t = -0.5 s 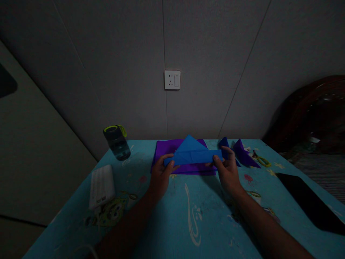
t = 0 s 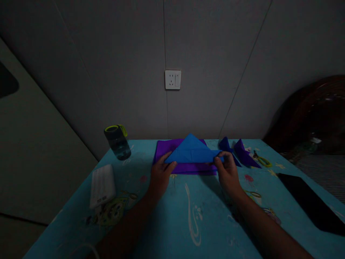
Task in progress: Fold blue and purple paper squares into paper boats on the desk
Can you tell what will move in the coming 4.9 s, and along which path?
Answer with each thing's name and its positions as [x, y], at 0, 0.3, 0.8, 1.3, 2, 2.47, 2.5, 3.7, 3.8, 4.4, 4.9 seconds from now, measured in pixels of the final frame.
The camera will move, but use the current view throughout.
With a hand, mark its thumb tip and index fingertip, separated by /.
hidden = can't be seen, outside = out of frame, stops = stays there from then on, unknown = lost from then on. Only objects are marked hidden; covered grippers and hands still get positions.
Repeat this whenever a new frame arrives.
light blue origami paper: [191, 151] [194, 151] [190, 153] [187, 154] [190, 152] [185, 155] [186, 155] [186, 163] [192, 171] [192, 169] [195, 185]
left hand: [176, 162]/[172, 152] [177, 163]/[175, 161] [170, 159]/[170, 170] [169, 158]/[166, 157] [176, 166]/[177, 158] [185, 169]/[187, 168] [187, 170]/[188, 170] [189, 170]/[188, 184] [194, 178]/[191, 187] [184, 166]/[182, 176] [191, 178]/[183, 183]
right hand: [215, 158]/[219, 157] [215, 157]/[220, 152] [214, 158]/[212, 167] [209, 160]/[210, 160] [210, 162]/[205, 153] [199, 173]/[192, 160] [197, 174]/[190, 161] [199, 165]/[196, 174] [201, 164]/[198, 170] [208, 160]/[202, 168] [203, 166]/[197, 174]

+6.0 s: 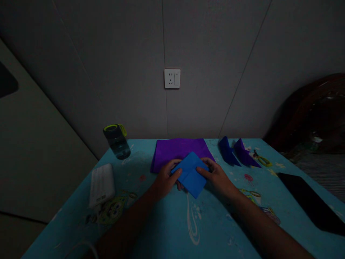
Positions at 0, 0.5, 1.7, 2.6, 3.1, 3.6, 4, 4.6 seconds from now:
light blue origami paper: [192, 173] [190, 170] [191, 162] stops
left hand: [183, 169]/[183, 163] [181, 170]/[184, 169] [181, 165]/[181, 159] [183, 172]/[183, 171] [182, 169]/[178, 159] [181, 167]/[179, 152] [184, 171]/[187, 163] [188, 177]/[187, 162]
right hand: [197, 168]/[197, 164] [199, 169]/[199, 168] [202, 163]/[203, 158] [202, 166]/[202, 163] [202, 164]/[205, 159] [201, 173]/[196, 159] [191, 177]/[190, 177] [193, 173]/[192, 177]

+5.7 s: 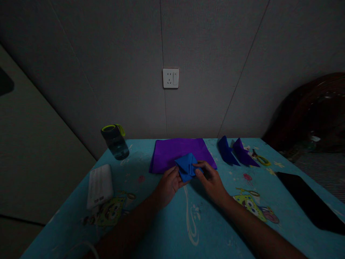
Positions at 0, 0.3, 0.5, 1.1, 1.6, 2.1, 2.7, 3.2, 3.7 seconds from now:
light blue origami paper: [187, 166] [187, 166] [187, 166] [189, 181] [189, 182] [188, 181] [184, 178] [188, 171] [191, 169]
left hand: [181, 166]/[186, 166] [183, 171]/[190, 166] [189, 175]/[191, 165] [192, 181]/[194, 179] [190, 180]/[190, 170] [189, 177]/[186, 170] [181, 170]/[180, 162] [179, 167]/[177, 157] unknown
right hand: [195, 171]/[192, 167] [190, 176]/[192, 169] [191, 173]/[194, 167] [193, 171]/[193, 177] [192, 172]/[191, 173] [192, 170]/[194, 175] [197, 170]/[195, 172] [208, 163]/[206, 164] [213, 158]/[211, 160]

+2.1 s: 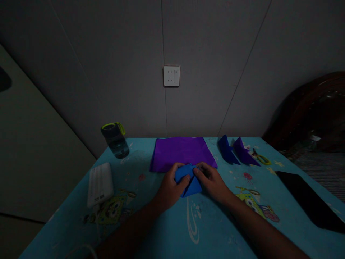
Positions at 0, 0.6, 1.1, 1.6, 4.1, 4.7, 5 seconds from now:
light blue origami paper: [189, 180] [185, 177] [188, 169] [192, 168] [188, 182] [190, 183] [188, 174]
left hand: [189, 175]/[186, 169] [182, 168]/[181, 160] [179, 165]/[178, 156] unknown
right hand: [193, 169]/[194, 174] [198, 168]/[196, 171] [209, 162]/[207, 162] [214, 157]/[212, 159] [199, 177]/[189, 159] [192, 178]/[189, 159] [192, 172]/[189, 159]

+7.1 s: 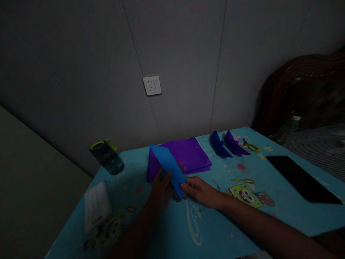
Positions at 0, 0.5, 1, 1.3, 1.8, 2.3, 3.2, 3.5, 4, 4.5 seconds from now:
light blue origami paper: [170, 168] [185, 181] [187, 174] [188, 173] [192, 180] [178, 167] [183, 179] [183, 178] [177, 178] [171, 167]
left hand: [170, 169]/[174, 166] [186, 180]/[185, 186] [190, 187]/[191, 188] [191, 189]/[193, 193] [193, 193]/[195, 198] [186, 179]/[184, 172] [185, 179]/[184, 170] [185, 179]/[184, 170] [177, 174]/[179, 169] unknown
right hand: [180, 187]/[178, 201] [190, 170]/[197, 182] [194, 162]/[193, 172] [197, 159]/[193, 168] [199, 157]/[197, 161] [190, 164]/[187, 155] [187, 175]/[181, 170] [187, 174]/[182, 168] [186, 177]/[183, 163] [178, 196]/[176, 187]

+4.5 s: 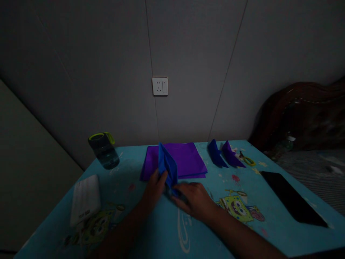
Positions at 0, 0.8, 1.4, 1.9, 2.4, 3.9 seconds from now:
light blue origami paper: [169, 169] [206, 153] stops
purple paper sheet: [176, 158] [176, 158] [172, 165] [165, 164] [161, 182] [180, 228]
right hand: [172, 199]/[171, 190] [211, 161]/[208, 161] [201, 170]/[200, 170] [193, 171]/[196, 161] [191, 182]/[191, 170] [211, 193]/[209, 184]

